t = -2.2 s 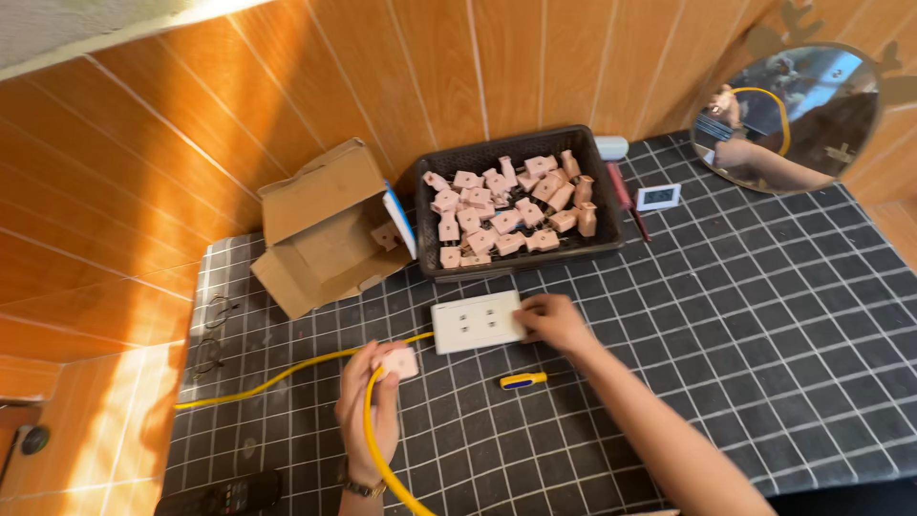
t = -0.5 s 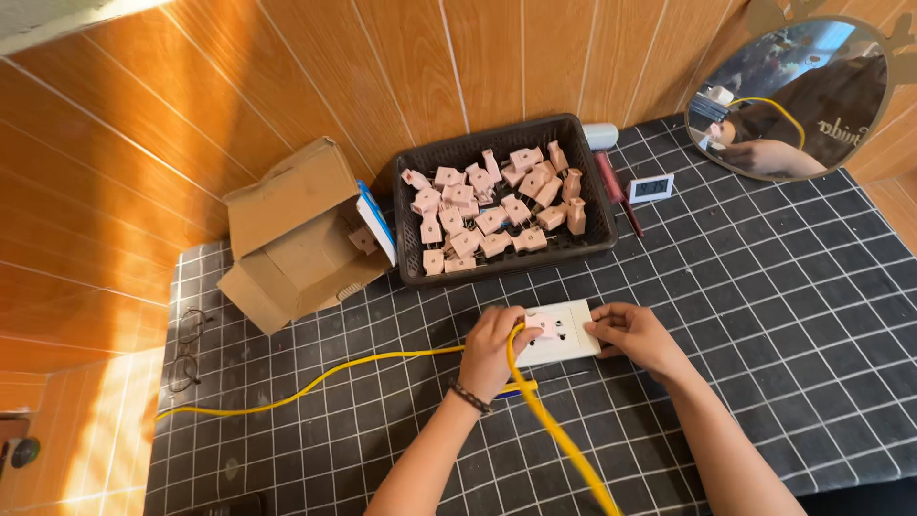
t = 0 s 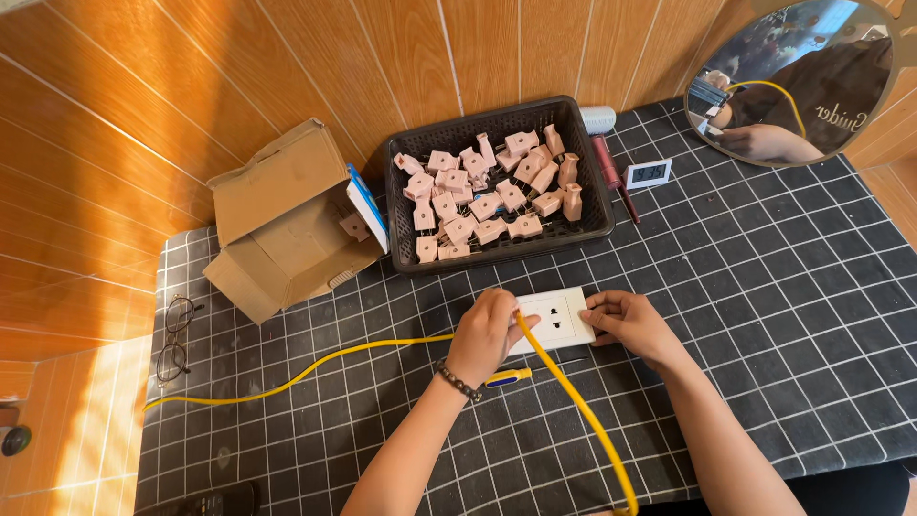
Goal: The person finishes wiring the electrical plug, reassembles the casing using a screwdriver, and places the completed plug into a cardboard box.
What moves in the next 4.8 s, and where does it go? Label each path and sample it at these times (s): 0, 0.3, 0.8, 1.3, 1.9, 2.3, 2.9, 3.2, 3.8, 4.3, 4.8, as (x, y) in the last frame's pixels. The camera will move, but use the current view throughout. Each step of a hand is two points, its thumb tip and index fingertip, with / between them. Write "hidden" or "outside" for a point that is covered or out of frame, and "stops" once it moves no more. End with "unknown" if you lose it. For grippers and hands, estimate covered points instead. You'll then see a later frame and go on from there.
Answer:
left hand: (537, 319)/(514, 316) (542, 325)/(522, 313) (530, 364)/(512, 297) (531, 357)/(512, 290) (533, 358)/(513, 290) (533, 358)/(513, 289) (531, 357)/(504, 288) (531, 356)/(516, 296) stops
right hand: (582, 313)/(583, 310) (582, 312)/(584, 309) (582, 316)/(587, 272) (559, 357)/(550, 275) (558, 353)/(551, 268) (554, 354)/(549, 271) (556, 351)/(548, 272) (557, 351)/(543, 285) stops

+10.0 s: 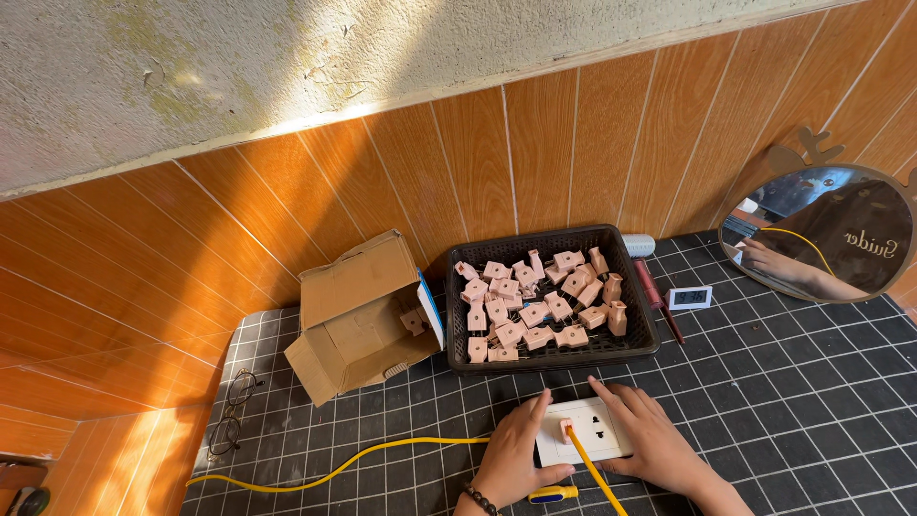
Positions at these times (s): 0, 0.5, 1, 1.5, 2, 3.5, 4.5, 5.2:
left hand: (575, 471)/(548, 388) (571, 468)/(557, 402) (576, 470)/(547, 388) (574, 470)/(546, 388) (573, 468)/(550, 389) (570, 469)/(561, 404) (570, 469)/(561, 406) (571, 469)/(553, 395)

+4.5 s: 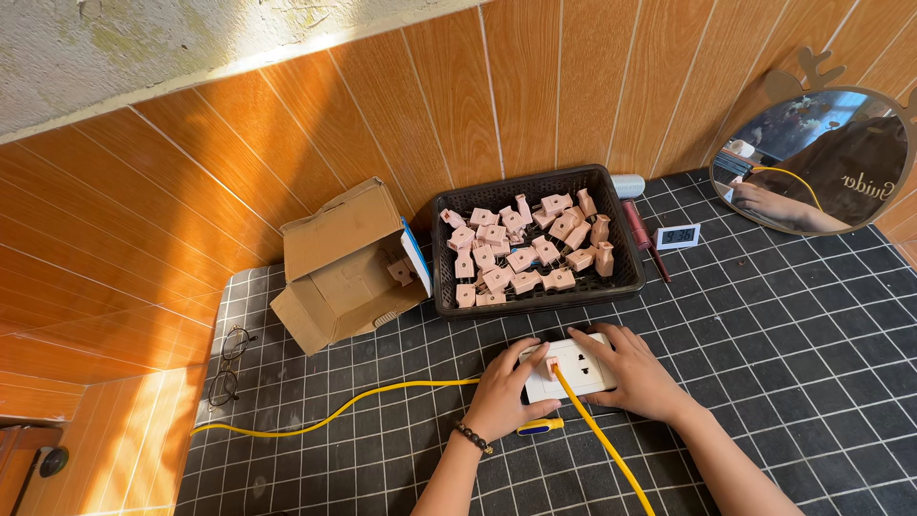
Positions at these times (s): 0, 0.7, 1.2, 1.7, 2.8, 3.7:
pink plug with yellow cable: (552, 365) (552, 365) (552, 365) (552, 365) (553, 364) (577, 350)
left hand: (556, 403)/(548, 345) (557, 403)/(540, 336) (556, 403)/(541, 338) (556, 404)/(539, 335) (563, 380)/(557, 347) (592, 363)/(575, 344)

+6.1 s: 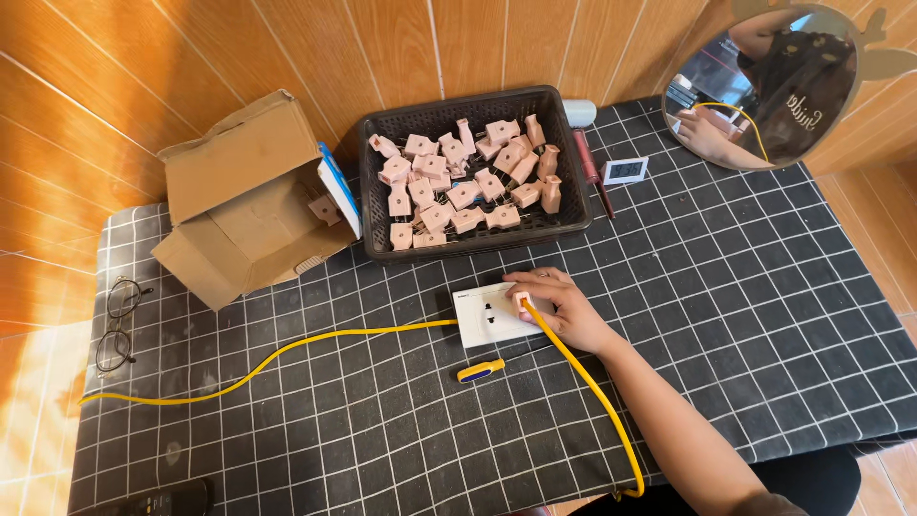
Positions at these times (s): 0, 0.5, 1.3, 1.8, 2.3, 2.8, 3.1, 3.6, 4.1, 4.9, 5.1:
right hand: (515, 314)/(505, 298) (517, 316)/(506, 298) (515, 318)/(505, 300) (518, 318)/(504, 286) (514, 346)/(508, 280) (513, 346)/(507, 283) (512, 346)/(509, 277) (512, 347)/(513, 270) (512, 348)/(517, 264) (512, 346)/(507, 279) (512, 346)/(511, 272)

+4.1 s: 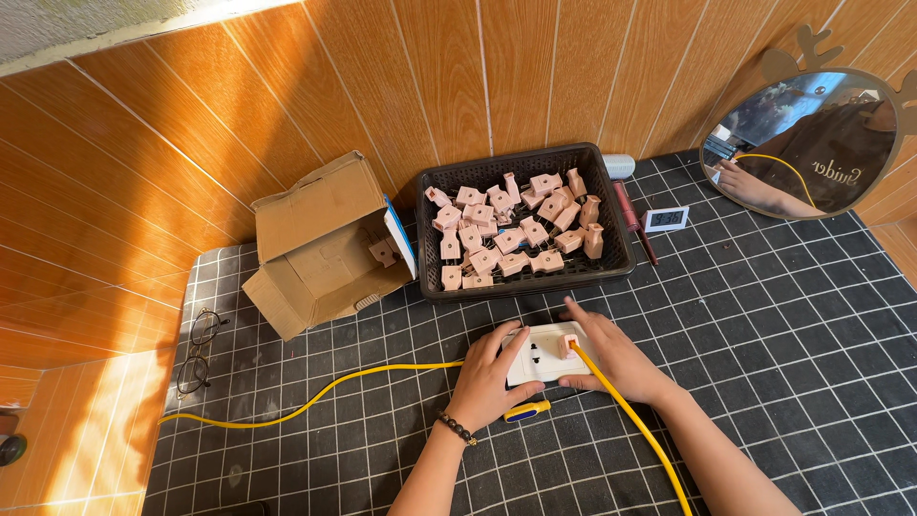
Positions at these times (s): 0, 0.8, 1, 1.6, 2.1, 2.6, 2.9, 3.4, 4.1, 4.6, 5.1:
right hand: (561, 385)/(564, 303) (560, 383)/(555, 317) (560, 383)/(559, 310) (561, 382)/(552, 324) (559, 383)/(558, 311) (559, 383)/(559, 311) (560, 382)/(553, 320) (560, 382)/(552, 323) (560, 383)/(558, 310) stops

